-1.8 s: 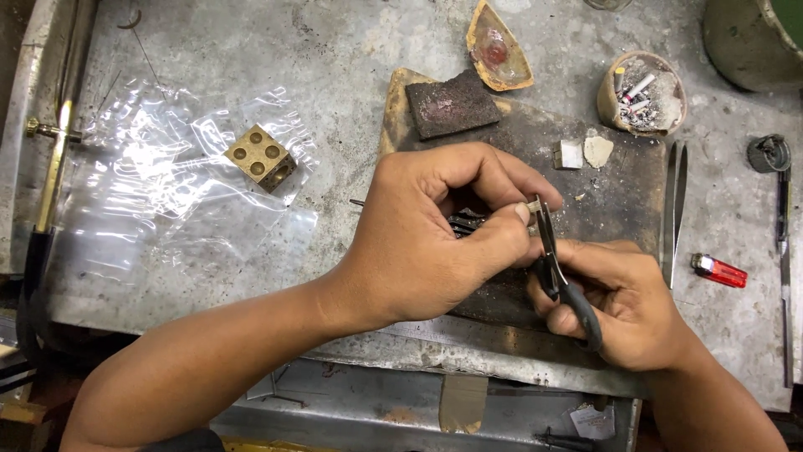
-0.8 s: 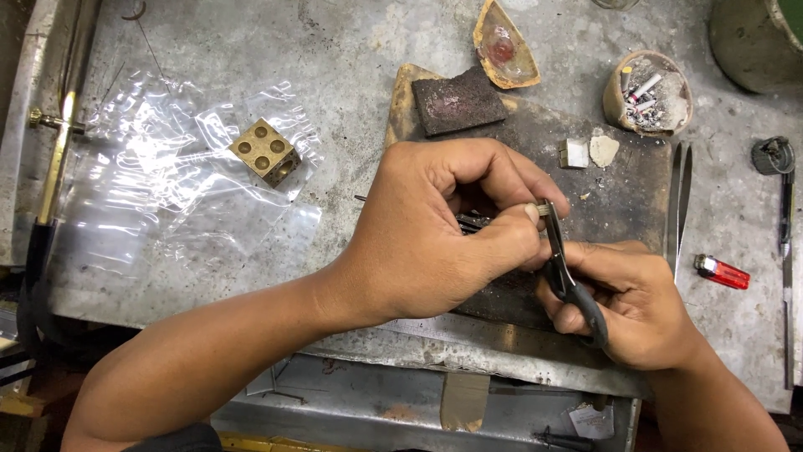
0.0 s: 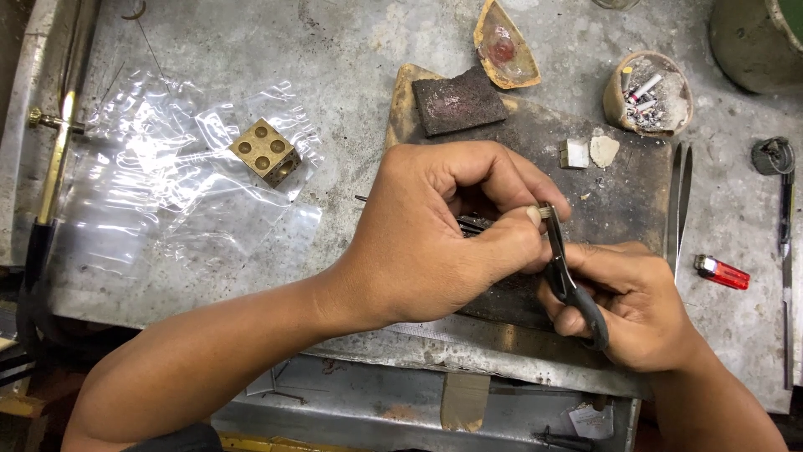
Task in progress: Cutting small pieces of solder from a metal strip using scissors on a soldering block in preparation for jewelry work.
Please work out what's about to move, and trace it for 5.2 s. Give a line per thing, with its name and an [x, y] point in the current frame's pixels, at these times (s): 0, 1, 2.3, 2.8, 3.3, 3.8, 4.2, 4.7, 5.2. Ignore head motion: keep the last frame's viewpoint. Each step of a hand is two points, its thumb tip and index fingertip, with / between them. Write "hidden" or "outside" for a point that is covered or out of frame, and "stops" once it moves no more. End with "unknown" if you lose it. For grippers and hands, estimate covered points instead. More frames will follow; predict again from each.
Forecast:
black-handled scissors: [562, 275] [564, 276] [560, 274] [555, 272] [561, 278] [556, 273] [552, 271] [550, 246] [551, 235]
small metal solder strip: [543, 212] [544, 213] [539, 212] [537, 211] [537, 212] [536, 210] [530, 210] [511, 185] [508, 183]
left hand: [542, 225]/[523, 237] [546, 227]/[529, 232] [538, 231]/[524, 234] [529, 232]/[521, 240] [535, 233]/[525, 237] [530, 231]/[520, 235] [520, 225]/[514, 237] [501, 198]/[497, 209] [496, 185]/[473, 200]
right hand: [555, 314]/[523, 261] [552, 317]/[529, 271] [546, 315]/[524, 277] [547, 317]/[525, 276] [561, 328]/[529, 285] [545, 318]/[522, 277] [541, 317]/[522, 273] [541, 280]/[522, 260] [555, 259]/[524, 249]

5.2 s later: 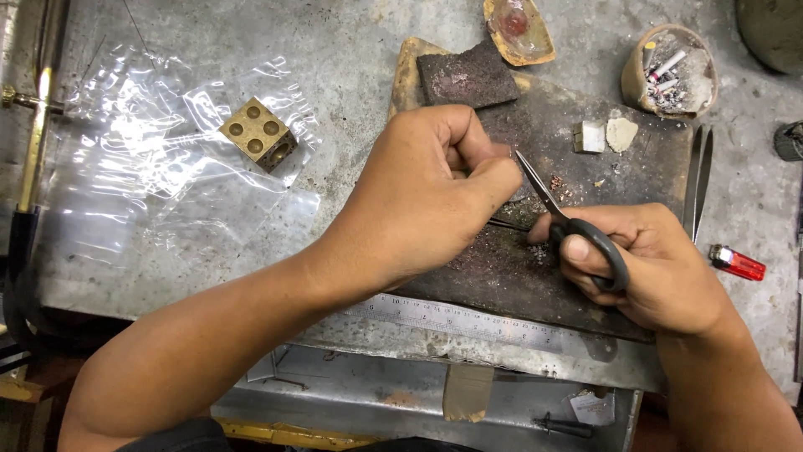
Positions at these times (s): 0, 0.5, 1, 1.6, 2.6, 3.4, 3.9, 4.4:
black-handled scissors: [563, 223] [562, 224] [568, 224] [580, 260] [567, 264] stops
small metal solder strip: [523, 168] [520, 166] [517, 164] [567, 184] [556, 203] stops
left hand: [509, 169]/[484, 186] [509, 169]/[483, 189] [509, 171]/[500, 190] [562, 188]/[557, 204] [543, 215]/[539, 229] [547, 217]/[537, 230] [542, 220]/[539, 230] [541, 223]/[538, 229]
right hand: [568, 248]/[533, 238] [562, 244]/[530, 241] [568, 245]/[537, 238] [573, 305]/[535, 257] [560, 315]/[547, 291] [555, 313]/[532, 268] [559, 318]/[547, 296] [549, 311]/[529, 273]

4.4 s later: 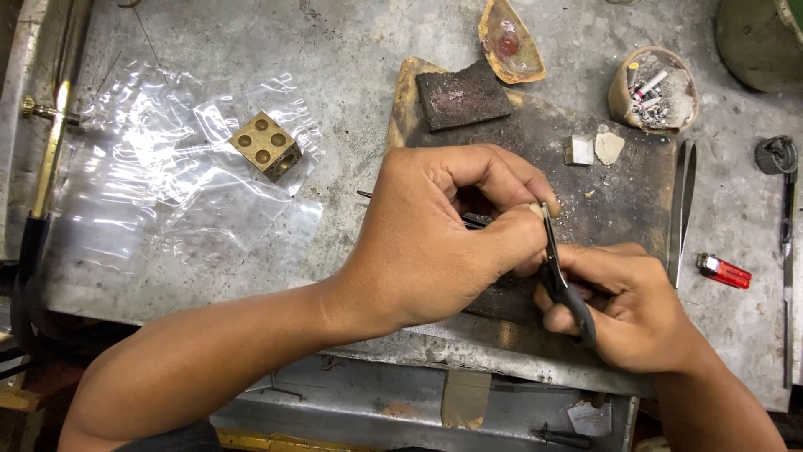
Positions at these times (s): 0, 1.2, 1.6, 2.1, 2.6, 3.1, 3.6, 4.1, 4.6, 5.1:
black-handled scissors: [557, 274] [559, 274] [557, 273] [558, 241] [557, 230] [554, 233] [567, 229] [585, 251] [658, 192] [648, 363]
small metal solder strip: [542, 211] [539, 206] [536, 205] hidden hidden hidden [511, 172] [545, 173] hidden hidden
left hand: [532, 229]/[529, 234] [531, 228]/[530, 236] [531, 229]/[529, 242] [507, 182]/[504, 190] [502, 178]/[485, 198] [504, 179]/[487, 197] [505, 178]/[497, 193] [539, 183]/[550, 163] [563, 127]/[581, 130] outside
right hand: [542, 315]/[523, 280] [543, 314]/[525, 281] [546, 316]/[527, 281] [553, 272]/[527, 252] [560, 248]/[528, 250] [556, 252]/[526, 252] [572, 247]/[537, 248] [589, 297]/[540, 243] [612, 203]/[632, 169] [589, 348]/[627, 317]

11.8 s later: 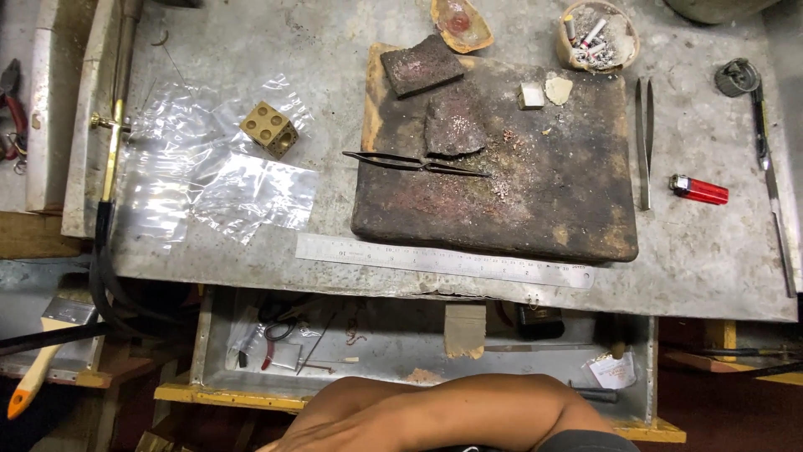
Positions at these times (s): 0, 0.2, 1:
right hand: outside outside [488, 109]/[471, 101]

